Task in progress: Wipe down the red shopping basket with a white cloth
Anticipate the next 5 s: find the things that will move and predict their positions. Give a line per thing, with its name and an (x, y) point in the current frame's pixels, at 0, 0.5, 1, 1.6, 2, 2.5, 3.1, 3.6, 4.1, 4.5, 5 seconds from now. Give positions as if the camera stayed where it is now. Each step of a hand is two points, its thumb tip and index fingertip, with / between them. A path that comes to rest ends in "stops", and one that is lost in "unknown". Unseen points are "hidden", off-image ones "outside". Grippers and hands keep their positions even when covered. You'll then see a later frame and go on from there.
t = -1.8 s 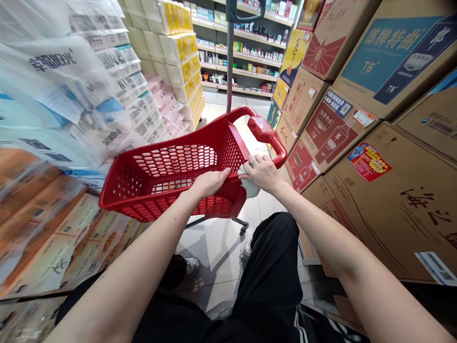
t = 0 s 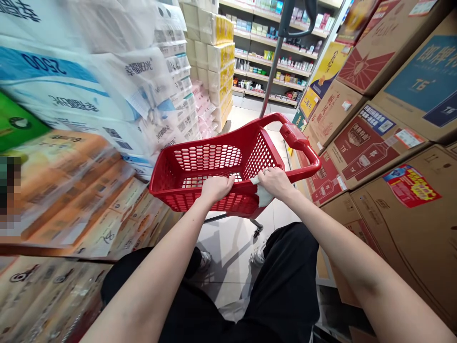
white cloth: (263, 191) (244, 193) (241, 190) (249, 191) (238, 191) (236, 192) (235, 190) (231, 191) (240, 190) (227, 192) (248, 190)
left hand: (235, 176)/(226, 188) (233, 178)/(226, 189) (232, 174)/(233, 175) (250, 183)/(245, 184) (238, 185)/(233, 184) (237, 183)/(232, 182) (235, 183)/(231, 182) (232, 183)/(226, 182) (240, 182)/(234, 183) (227, 184)/(219, 186) (247, 177)/(240, 182)
right hand: (263, 178)/(263, 180) (244, 184)/(243, 185) (240, 182)/(239, 182) (257, 166)/(265, 174) (257, 164)/(264, 172) stops

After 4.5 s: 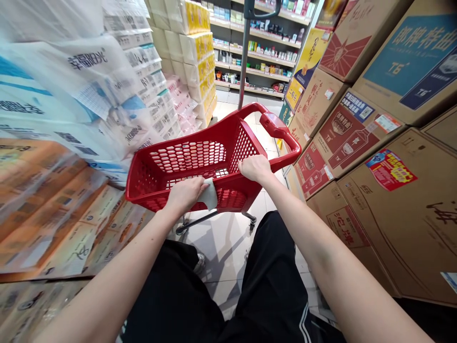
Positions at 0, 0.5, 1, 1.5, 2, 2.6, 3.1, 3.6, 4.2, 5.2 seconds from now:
white cloth: (208, 193) (230, 189) (226, 191) (228, 191) (228, 191) (196, 201) (215, 195) (220, 189) (216, 196) (216, 198)
left hand: (207, 185)/(200, 188) (227, 176)/(222, 181) (225, 172)/(221, 182) (227, 180)/(221, 186) (224, 185)/(220, 184) (187, 196)/(188, 192) (212, 188)/(209, 185) (210, 178)/(204, 185) (215, 192)/(208, 190) (215, 194)/(208, 192)

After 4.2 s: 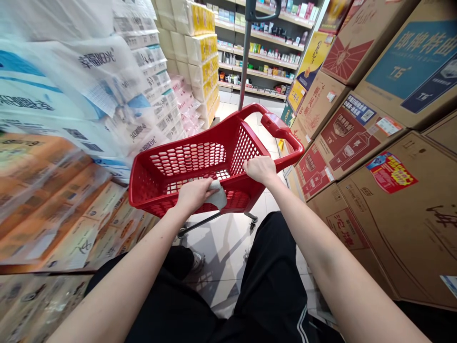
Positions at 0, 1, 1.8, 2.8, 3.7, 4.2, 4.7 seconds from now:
white cloth: (217, 194) (217, 196) (187, 205) stops
left hand: (217, 190)/(210, 188) (216, 192)/(210, 190) (188, 198)/(180, 200) (187, 199)/(180, 200) (186, 199)/(179, 200) stops

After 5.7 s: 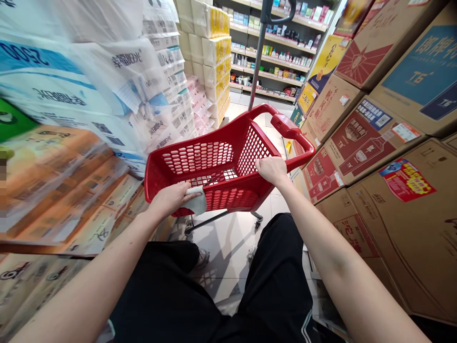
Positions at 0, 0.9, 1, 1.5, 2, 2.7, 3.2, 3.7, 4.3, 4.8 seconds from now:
white cloth: (196, 200) (202, 197) (202, 197) (202, 197) (204, 198) (207, 194) (207, 194) (205, 193) (201, 190) (198, 194)
left hand: (199, 194)/(189, 194) (206, 191)/(198, 192) (206, 192)/(198, 192) (206, 191)/(199, 194) (209, 192)/(200, 196) (204, 184)/(203, 190) (205, 183)/(199, 193) (199, 181)/(195, 192) (194, 181)/(193, 190) unknown
right hand: (258, 159)/(263, 168) (228, 171)/(233, 177) (228, 171)/(233, 177) (221, 174)/(234, 179) (225, 172)/(236, 177) (227, 170)/(237, 176) (227, 171)/(237, 176) (228, 170)/(237, 176) (227, 169)/(237, 175) (231, 169)/(239, 175)

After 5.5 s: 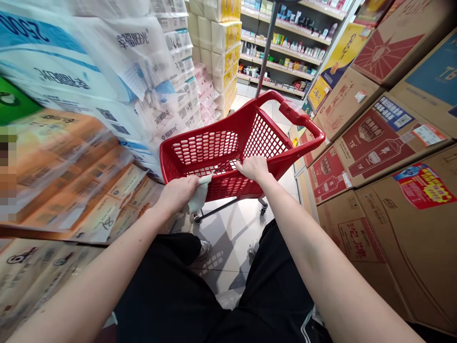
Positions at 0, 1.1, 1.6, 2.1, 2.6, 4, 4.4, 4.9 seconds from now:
white cloth: (199, 193) (216, 191) (218, 190) (194, 201) (192, 203) (212, 205) (238, 211) (206, 201)
left hand: (199, 186)/(196, 186) (207, 185)/(209, 185) (213, 186)/(215, 186) (190, 195)/(193, 190) (190, 194)/(193, 192) (208, 202)/(210, 199) (236, 205)/(233, 207) (202, 196)/(210, 193)
right hand: (238, 161)/(247, 167) (239, 163)/(248, 169) (239, 163)/(248, 170) (240, 164)/(249, 171) (241, 164)/(251, 171) (229, 173)/(235, 178) (247, 171)/(251, 170) (251, 174)/(254, 170)

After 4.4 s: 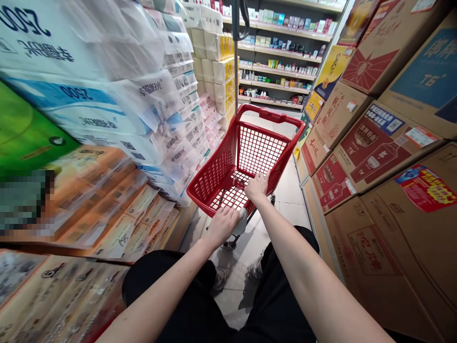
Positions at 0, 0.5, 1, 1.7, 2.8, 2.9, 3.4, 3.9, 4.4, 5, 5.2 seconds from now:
white cloth: (239, 223) (210, 215) (226, 222) (220, 219) (223, 222) (226, 222) (233, 218) (227, 218) (224, 217) (230, 217) (220, 215)
left hand: (237, 217)/(235, 219) (206, 210)/(213, 207) (220, 217)/(227, 211) (215, 214)/(218, 213) (216, 215)/(219, 214) (219, 215)/(221, 214) (228, 214)/(229, 211) (219, 212)/(227, 208) (218, 214)/(226, 203) (229, 211)/(230, 211) (217, 211)/(221, 209)
right hand: (247, 184)/(251, 183) (251, 186)/(254, 183) (255, 186)/(256, 185) (260, 184)/(261, 178) (263, 185)/(260, 175) (264, 187)/(261, 176) (265, 188)/(263, 180) (263, 188)/(261, 184) stops

